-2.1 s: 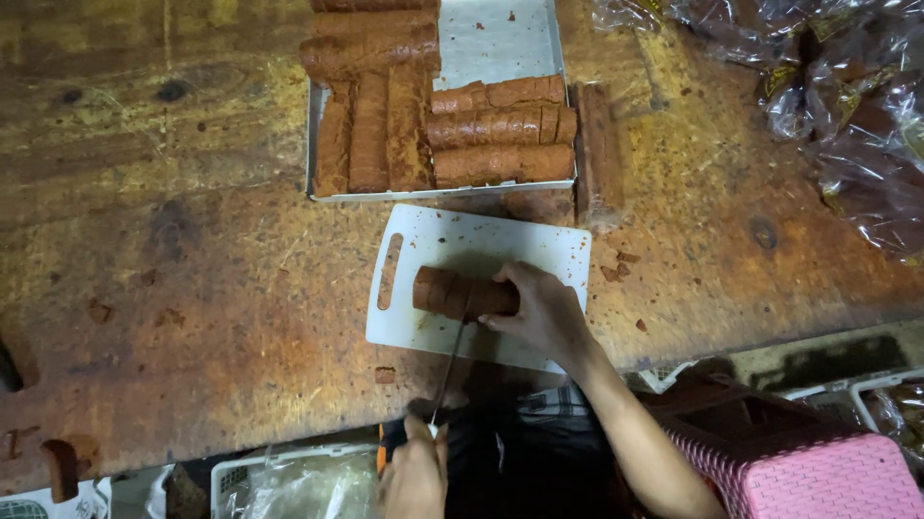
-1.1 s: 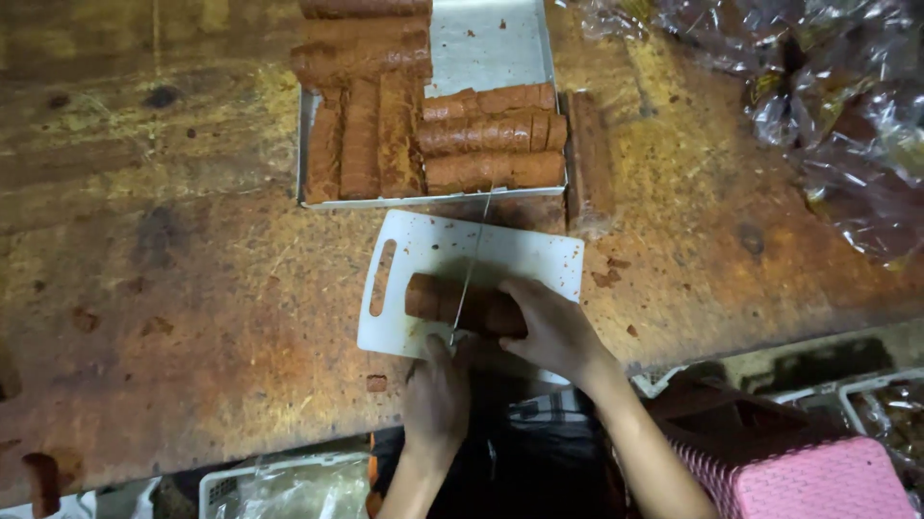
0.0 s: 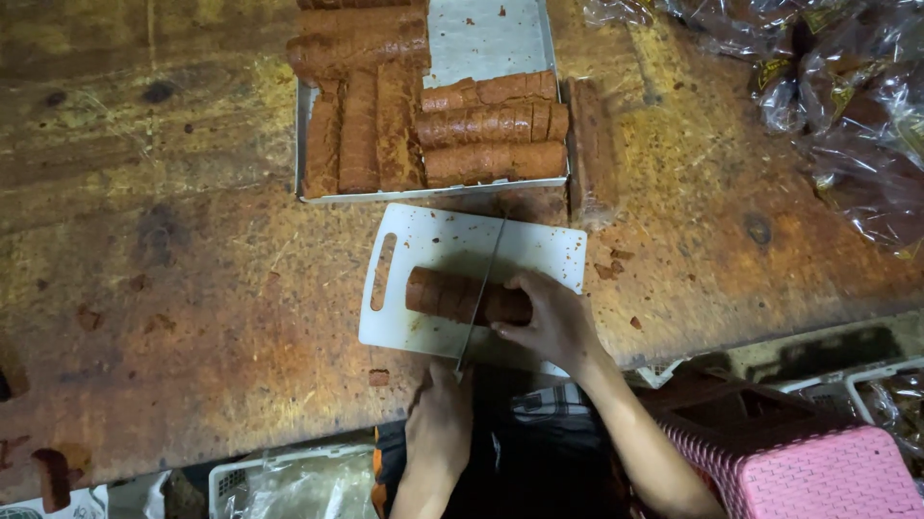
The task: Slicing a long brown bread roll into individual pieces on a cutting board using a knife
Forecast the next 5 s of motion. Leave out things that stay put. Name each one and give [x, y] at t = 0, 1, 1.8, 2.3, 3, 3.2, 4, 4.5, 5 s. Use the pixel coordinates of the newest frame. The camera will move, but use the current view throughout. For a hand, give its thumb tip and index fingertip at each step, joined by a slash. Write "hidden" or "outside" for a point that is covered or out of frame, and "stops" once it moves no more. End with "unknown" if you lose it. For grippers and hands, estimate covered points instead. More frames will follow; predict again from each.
white-handled knife: [475, 314] [452, 380] [483, 306] [513, 266] [493, 319] [488, 332] [469, 383] [499, 305] [531, 269]
left hand: [467, 369]/[453, 383] [445, 435]/[421, 454] [485, 347]/[463, 351] [503, 330]/[482, 335] [483, 376]/[465, 391] [478, 384]/[459, 398] [462, 430]/[436, 454] [495, 355]/[470, 358] [514, 338]/[496, 339]
right hand: [497, 327]/[509, 289] [495, 326]/[502, 289] [532, 342]/[513, 289] [536, 335]/[528, 296] [514, 327]/[528, 294] [513, 328]/[528, 292] [508, 331]/[523, 297] [516, 343]/[529, 292] [551, 341]/[547, 305]

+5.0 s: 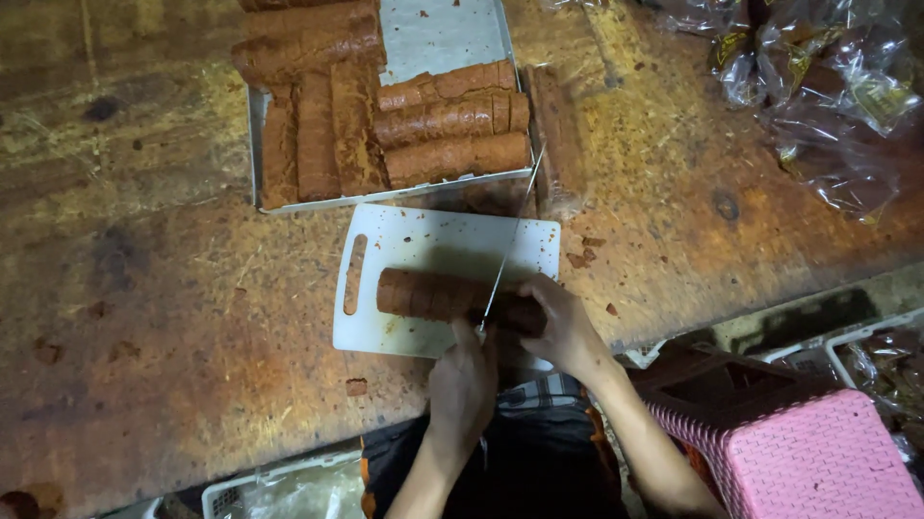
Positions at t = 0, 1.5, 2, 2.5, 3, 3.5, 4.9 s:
white-handled knife: [502, 267] [461, 406] [487, 314] [517, 270] [512, 284] [496, 334] [529, 294]
left hand: [491, 338]/[473, 340] [454, 458]/[433, 482] [470, 381]/[465, 380] [510, 337]/[487, 345] [501, 357]/[495, 348] [484, 397]/[462, 401] [517, 363]/[495, 347]
right hand: [527, 338]/[519, 302] [499, 333]/[512, 301] [500, 349]/[507, 299] [524, 333]/[529, 308] [524, 329]/[528, 305] [513, 327]/[528, 305] [555, 336]/[536, 303]

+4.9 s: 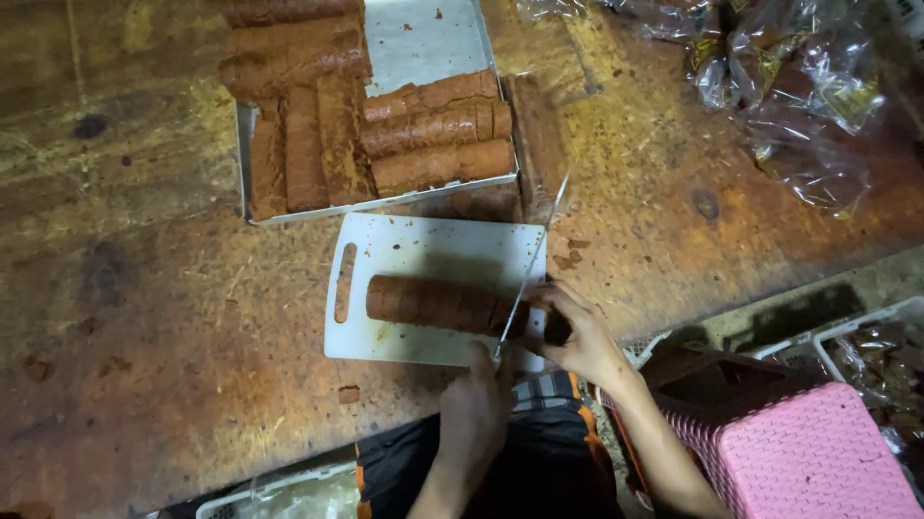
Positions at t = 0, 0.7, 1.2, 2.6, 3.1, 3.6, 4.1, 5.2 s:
white-handled knife: [518, 297] [509, 313] [488, 383] [262, 327] stops
brown bread roll: [455, 307] [455, 306] [453, 306] [448, 303] [427, 174] [398, 17] [382, 32] [382, 32]
brown bread roll: [537, 140] [537, 140] [537, 140] [537, 140] [537, 140] [537, 140] [534, 150] [456, 322]
clear plastic wrapper: [544, 202] [544, 202] [544, 202] [544, 202] [544, 202] [543, 204] [542, 207] [442, 379]
left hand: [507, 365]/[485, 350] [508, 369]/[479, 370] [474, 427]/[458, 445] [367, 348]/[305, 308] [388, 116]/[384, 97] outside [346, 37]/outside [426, 336]/[445, 330]
right hand: [543, 337]/[524, 304] [519, 336]/[527, 307] [520, 333]/[529, 307] [495, 340]/[485, 276] [439, 230]/[461, 172] [379, 57]/outside [517, 134]/[536, 93] [471, 308]/[429, 256]

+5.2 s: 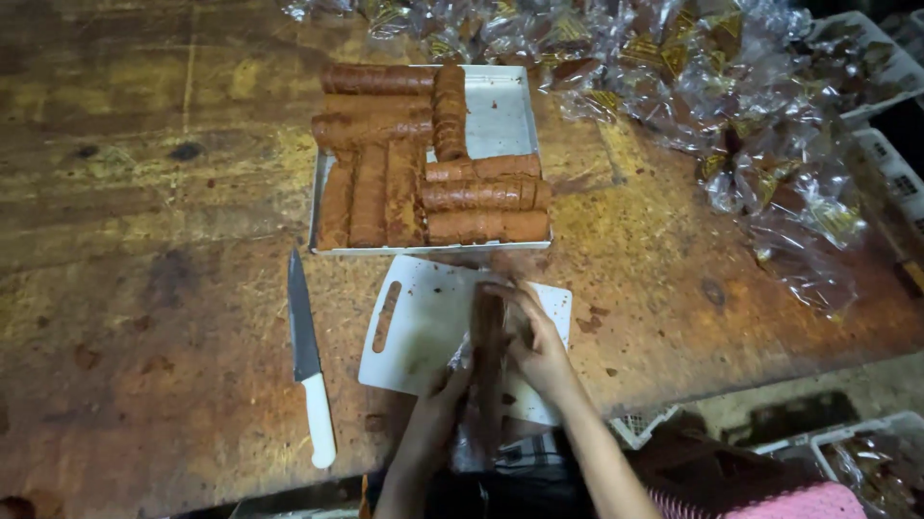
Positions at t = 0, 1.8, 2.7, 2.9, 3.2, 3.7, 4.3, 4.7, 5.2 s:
white-handled knife: [308, 360] [308, 360] [423, 328] [443, 308] [442, 311] [431, 344] [425, 371] [412, 419] [407, 428]
brown bread roll: [487, 360] [488, 341] stops
right hand: [513, 344]/[486, 293] [469, 363]/[449, 319] [455, 356]/[448, 325] [470, 350]/[444, 323] [472, 355]/[452, 327] [448, 353]/[451, 328] stops

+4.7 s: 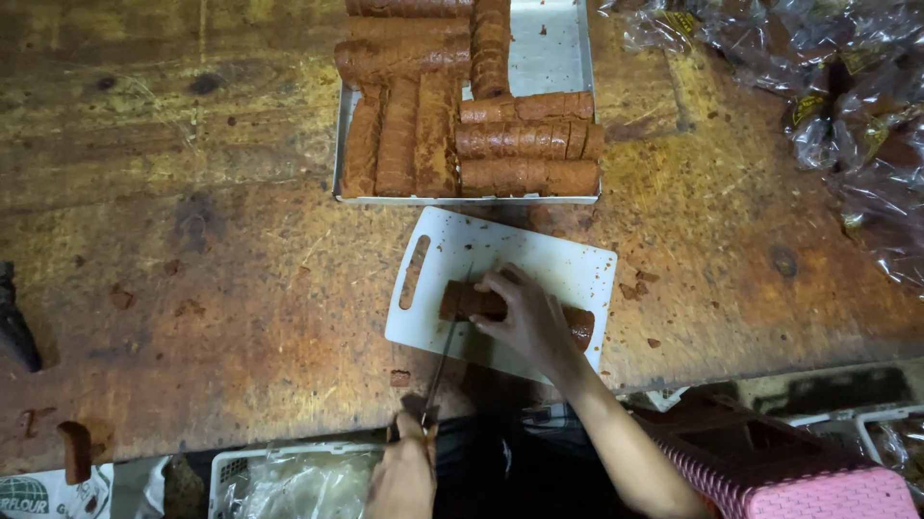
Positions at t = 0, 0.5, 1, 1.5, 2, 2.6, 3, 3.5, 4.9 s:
white-handled knife: [437, 375] [434, 383] [458, 305] [486, 274] [478, 292] [469, 334] [453, 381] [452, 379] [497, 302]
left hand: [436, 425]/[414, 442] [433, 434]/[409, 450] [444, 382]/[437, 360] [482, 364]/[457, 321] [462, 363]/[439, 330] [455, 403]/[444, 397] [444, 437]/[424, 445] [436, 434]/[426, 443] [483, 366]/[460, 347]
right hand: [475, 320]/[480, 293] [475, 322]/[480, 297] [474, 330]/[481, 293] [520, 327]/[498, 295] [495, 327]/[501, 300] [492, 329]/[496, 301] [493, 328]/[495, 297] [493, 331]/[494, 299] [513, 334]/[521, 301]

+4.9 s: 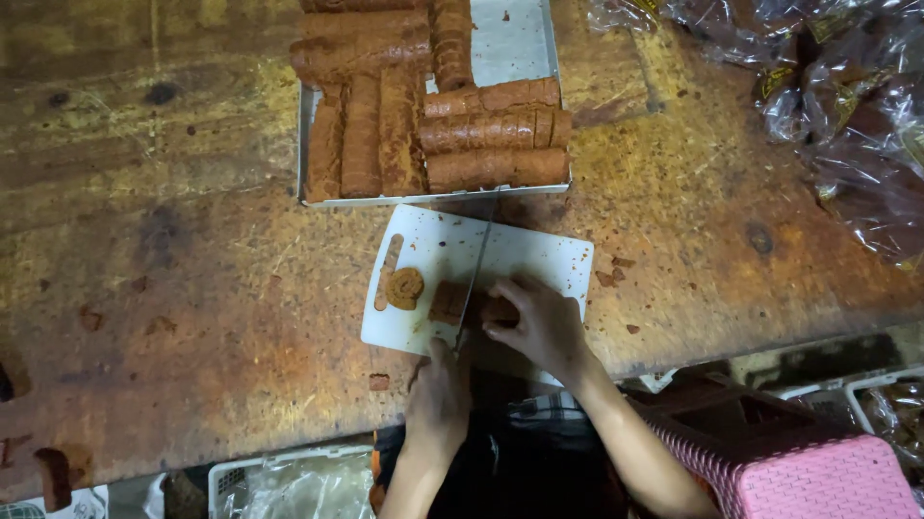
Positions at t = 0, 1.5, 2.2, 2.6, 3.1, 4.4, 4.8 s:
white-handled knife: [469, 298] [443, 389] [464, 323] [476, 287] [447, 371] [481, 324] [461, 380]
left hand: [461, 364]/[438, 346] [434, 450]/[411, 467] [452, 377]/[445, 387] [462, 346]/[451, 347] [436, 430]/[414, 436] [471, 379]/[454, 394] [452, 427]/[431, 442]
right hand: [487, 331]/[493, 297] [488, 329]/[491, 298] [488, 324]/[494, 289] [489, 321]/[495, 290] [492, 339]/[499, 286] [506, 330]/[514, 297] [504, 332]/[513, 297]

